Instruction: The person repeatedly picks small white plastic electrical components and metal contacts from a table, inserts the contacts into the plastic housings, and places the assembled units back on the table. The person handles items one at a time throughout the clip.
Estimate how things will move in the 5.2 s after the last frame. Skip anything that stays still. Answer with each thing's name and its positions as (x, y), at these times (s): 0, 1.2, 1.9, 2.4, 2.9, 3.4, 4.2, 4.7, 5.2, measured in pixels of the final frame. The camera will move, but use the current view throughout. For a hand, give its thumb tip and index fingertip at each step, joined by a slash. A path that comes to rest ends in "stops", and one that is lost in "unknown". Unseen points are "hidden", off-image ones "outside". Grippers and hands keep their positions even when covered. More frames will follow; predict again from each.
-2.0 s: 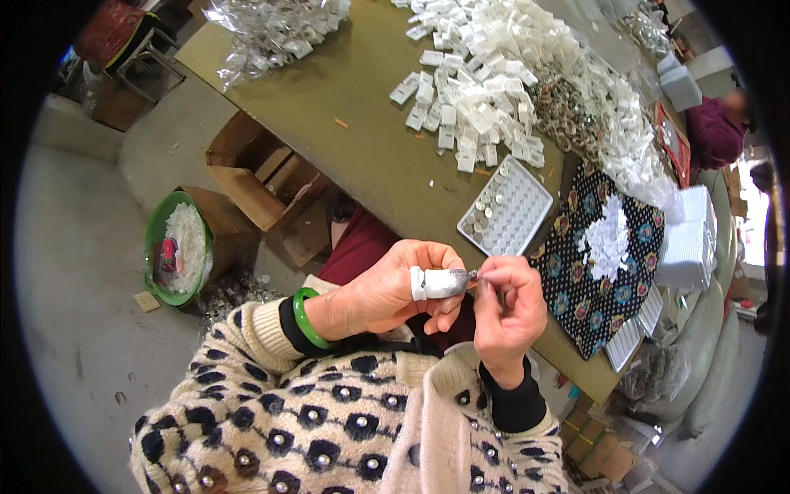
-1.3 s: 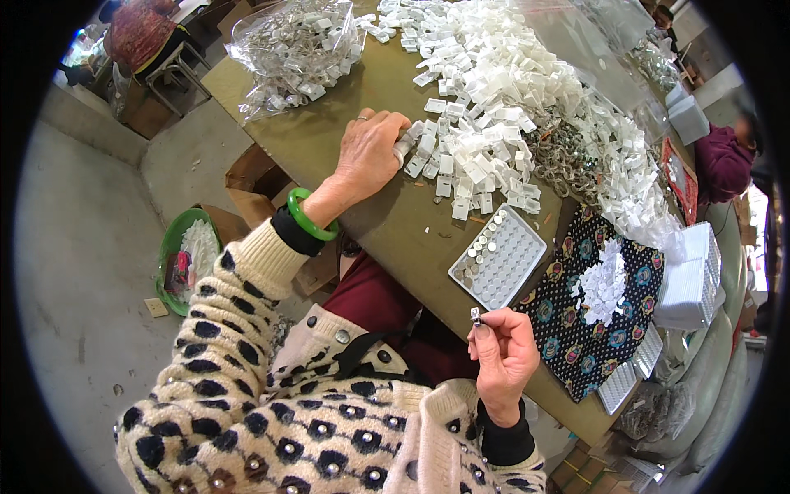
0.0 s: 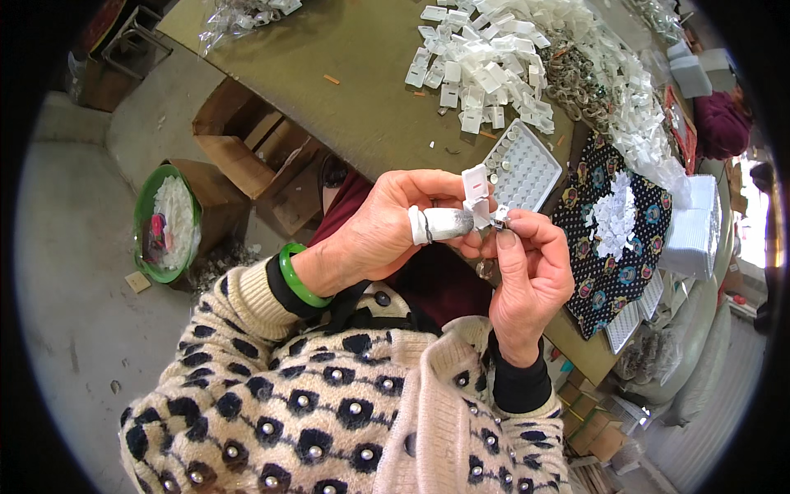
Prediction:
white hinged plastic housing: (476, 195) (486, 200) (471, 197) (458, 189) (486, 253) (458, 223) (474, 190) (486, 196) (489, 208)
metal contact with coiled wire: (499, 217) (496, 221) (476, 209) (463, 207) (457, 223) (451, 238) (465, 203) (476, 213) (476, 222)
left hand: (462, 214)/(483, 194) (485, 231)/(484, 209) (458, 206)/(473, 193) (444, 197)/(458, 175) (461, 265)/(476, 247) (449, 239)/(456, 226) (461, 205)/(471, 185) (476, 223)/(477, 196) (479, 234)/(481, 208)
right hand: (502, 236)/(514, 226) (498, 247)/(507, 237) (490, 240)/(494, 244) (469, 229)/(474, 220) (468, 248)/(475, 222) (509, 169)/(514, 161) (501, 186)/(503, 174) (492, 215)/(496, 200) (489, 228)/(496, 220)

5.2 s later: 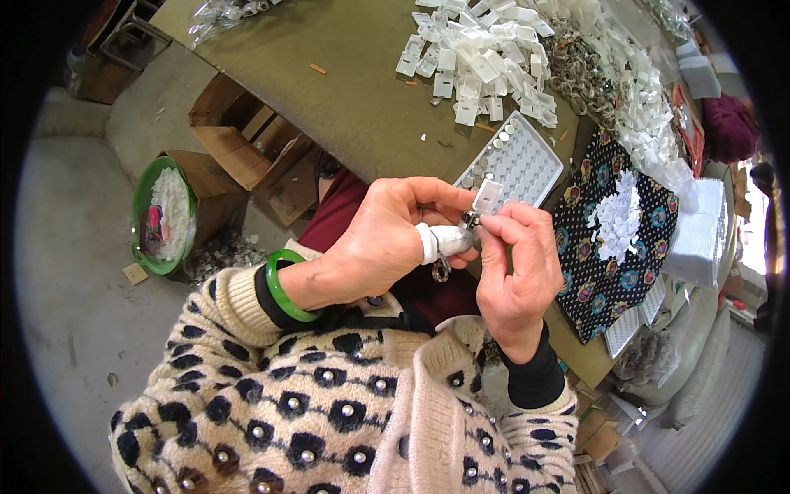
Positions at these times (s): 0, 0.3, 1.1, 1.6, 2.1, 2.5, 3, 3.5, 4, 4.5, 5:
white hinged plastic housing: (483, 206) (458, 206) (466, 189) (472, 191) (481, 211) (482, 216) (484, 207) (465, 191) (476, 219) (478, 233) (490, 249)
metal contact with coiled wire: (469, 221) (449, 220) (460, 206) (467, 206) (470, 224) (472, 232) (473, 218) (458, 205) (462, 233) (473, 239) (476, 265)
silver button cell: hidden hidden hidden (503, 201) (477, 220) hidden hidden hidden hidden hidden hidden
left hand: (470, 235)/(475, 207) (453, 219)/(452, 208) (438, 196)/(460, 182) (445, 198)/(466, 185) (455, 219)/(471, 205) (460, 225)/(474, 210) (459, 221)/(472, 204) (448, 214)/(457, 197) (441, 217)/(462, 212) (459, 228)/(470, 216) (470, 235)/(473, 237)
right hand: (483, 228)/(490, 220) (501, 196)/(504, 182) (505, 196)/(503, 176) (503, 208)/(510, 194) (488, 224)/(488, 212) (488, 230)/(485, 220) (474, 252)/(481, 227) (456, 244)/(454, 213) (494, 208)/(498, 178) (486, 224)/(496, 210) (476, 253)/(490, 229)

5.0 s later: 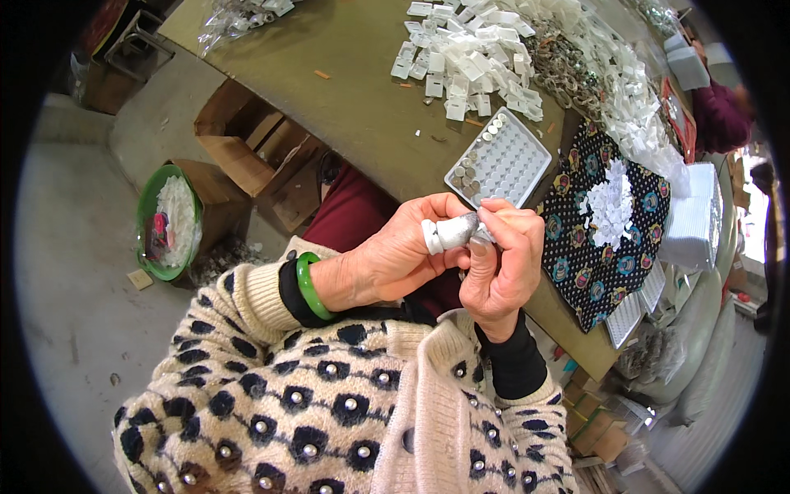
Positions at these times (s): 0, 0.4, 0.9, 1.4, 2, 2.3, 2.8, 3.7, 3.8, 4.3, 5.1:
white hinged plastic housing: (483, 230) (476, 234) (481, 233) (472, 229) (461, 223) (454, 230) (446, 231) (470, 235) (472, 237) (459, 228) (434, 210)
metal contact with coiled wire: (470, 244) (473, 263) (458, 273) (443, 266) (429, 261) (428, 264) (425, 270) (449, 268) (443, 267) hidden hidden
metal contact with coiled wire: hidden hidden hidden hidden hidden hidden hidden hidden (554, 91) (597, 108) (475, 211)
small white plastic tab: hidden hidden (585, 218) (483, 231) (470, 221) (459, 226) hidden hidden hidden hidden hidden
left hand: (463, 217)/(467, 221) (462, 222)/(472, 213) (466, 220)/(485, 209) (459, 216)/(476, 211) (440, 205)/(462, 205) (447, 217)/(453, 215) (441, 221)/(450, 213) (471, 225)/(482, 222) (475, 231)/(486, 229) (509, 223)/(518, 224) (470, 222)/(476, 178)
right hand: (470, 233)/(481, 211) (554, 238)/(563, 221) (589, 221)/(591, 221) (489, 233)/(496, 228) (478, 229)/(481, 221) (471, 234)/(471, 227) (507, 194)/(507, 194) (542, 91)/(551, 89) (550, 90)/(556, 89) (622, 102)/(617, 102) (478, 224)/(489, 204)

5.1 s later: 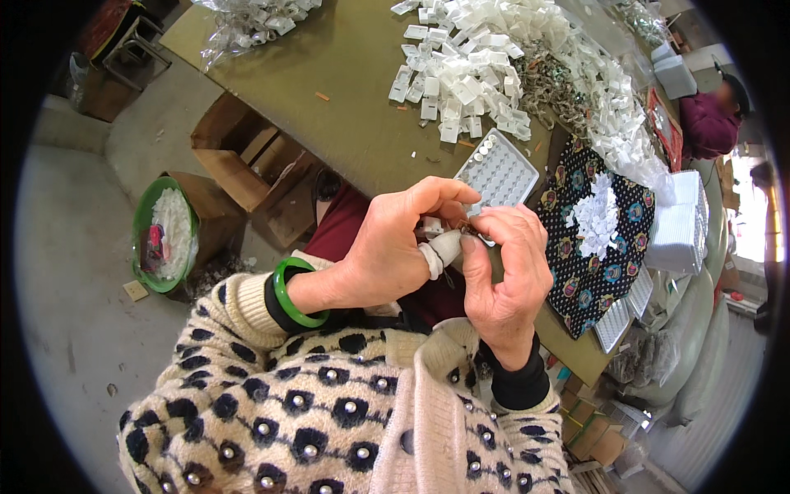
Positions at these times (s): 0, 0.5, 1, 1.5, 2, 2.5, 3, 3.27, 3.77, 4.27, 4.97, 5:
white hinged plastic housing: (431, 227) (429, 240) (428, 253) (436, 263) (426, 197) (416, 143) (438, 194) (428, 192) (419, 197) (423, 199) (432, 230) (432, 230)
white hinged plastic housing: hidden hidden hidden hidden hidden (456, 147) (459, 207) (455, 185) (456, 188) (460, 185) (462, 197) (462, 197)
metal contact with coiled wire: (468, 228) (463, 227) (466, 232) (468, 247) (494, 235) (501, 209) (488, 210) (488, 202) (480, 211) (466, 209) stops
left hand: (463, 238)/(469, 197) (452, 231)/(455, 217) (449, 219)/(455, 233) (441, 216)/(461, 241) (454, 125)/(447, 106) (454, 160)/(455, 141) (472, 213)/(486, 173) (456, 204)/(475, 174) (446, 212)/(460, 184) (457, 217)/(457, 195) (453, 201)/(463, 197) (453, 200)/(464, 198)
right hand: (471, 240)/(481, 221) (466, 236)/(471, 222) (468, 244)/(476, 236) (471, 252)/(481, 253) (501, 240)/(500, 230) (502, 215)/(508, 213) (492, 224)/(498, 215) (491, 220)/(497, 211) (491, 219)/(495, 212) (471, 224)/(476, 215) (479, 223)/(488, 223) (478, 223)/(489, 222)

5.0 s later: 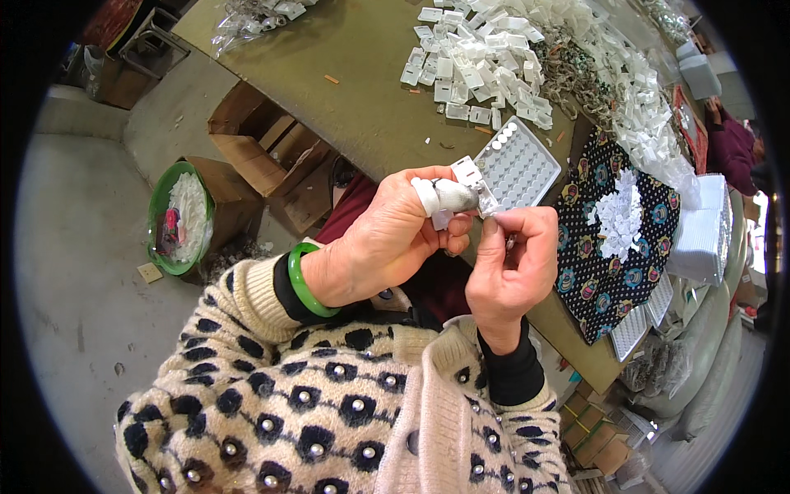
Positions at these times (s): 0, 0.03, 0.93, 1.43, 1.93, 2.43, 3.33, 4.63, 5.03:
white hinged plastic housing: (441, 220) (441, 220) hidden hidden hidden (433, 192) (437, 201) hidden hidden
white hinged plastic housing: (475, 185) (475, 185) (472, 208) (449, 207) (454, 184) (480, 177) (486, 186) (474, 182) (483, 171)
metal contact with coiled wire: (479, 193) (479, 193) (463, 219) (439, 220) (446, 197) (473, 194) (476, 203) (469, 198) (478, 186)
white button-cell tray: (513, 168) (513, 168) (498, 178) (498, 178) (495, 182) (516, 166) (516, 166) (503, 185) (517, 165)
silver button cell: hidden hidden hidden hidden hidden (512, 184) (482, 203) hidden hidden
left hand: (464, 189)/(476, 186) (464, 189)/(477, 187) (464, 218)/(477, 209) (457, 211)/(451, 207) (449, 197)/(456, 185) (468, 204)/(474, 176) (476, 219)/(479, 189) (463, 192)/(470, 189) (458, 181)/(480, 171)
right hand: (492, 215)/(502, 215) (492, 215)/(503, 214) (522, 130)/(527, 131) (525, 136)/(529, 135) (507, 151)/(507, 145) (520, 192)/(523, 183) (486, 208)/(496, 199) (518, 148)/(516, 130) (521, 179)/(525, 167)

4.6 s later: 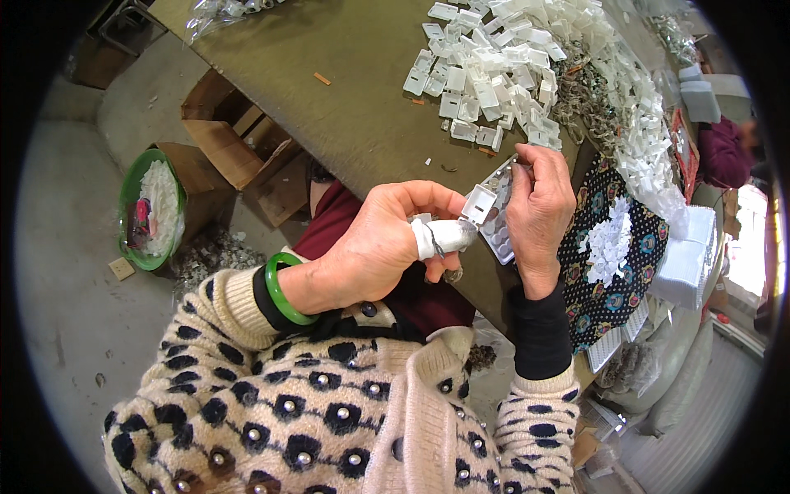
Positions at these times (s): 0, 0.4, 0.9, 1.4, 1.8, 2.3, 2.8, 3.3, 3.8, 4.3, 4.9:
white hinged plastic housing: (475, 212) (488, 205) (489, 226) (491, 231) (473, 193) (480, 221) (492, 239) (500, 265) (480, 269) stops
metal contact with coiled wire: (468, 230) (481, 221) (480, 243) (483, 246) (463, 210) (472, 238) (479, 251) (461, 312) (443, 308) (467, 291) hidden
white button-cell tray: (499, 207) (521, 198) stops
small white plastic tab: hidden hidden hidden hidden hidden hidden hidden hidden hidden (578, 243) (586, 258)
silver button cell: hidden (519, 210) (489, 241) hidden hidden hidden hidden hidden hidden hidden hidden
left hand: (464, 225)/(469, 217) (461, 216)/(483, 201) (458, 235)/(480, 219) (466, 242)/(485, 227) (444, 212)/(463, 195) (450, 226)/(468, 216) (462, 238)/(478, 230) (475, 247)/(486, 241) (476, 255)/(473, 247) (472, 255)/(482, 245) (469, 255)/(489, 244)
right hand: (519, 170)/(520, 151) (524, 215)/(532, 204) (497, 243)/(501, 240) (497, 251)/(505, 243) (475, 258)/(467, 226) (500, 208)/(498, 176) (510, 235)/(516, 221) (484, 270)/(503, 242) (471, 281)/(496, 250) (579, 249)/(587, 246) (585, 260)/(587, 263)

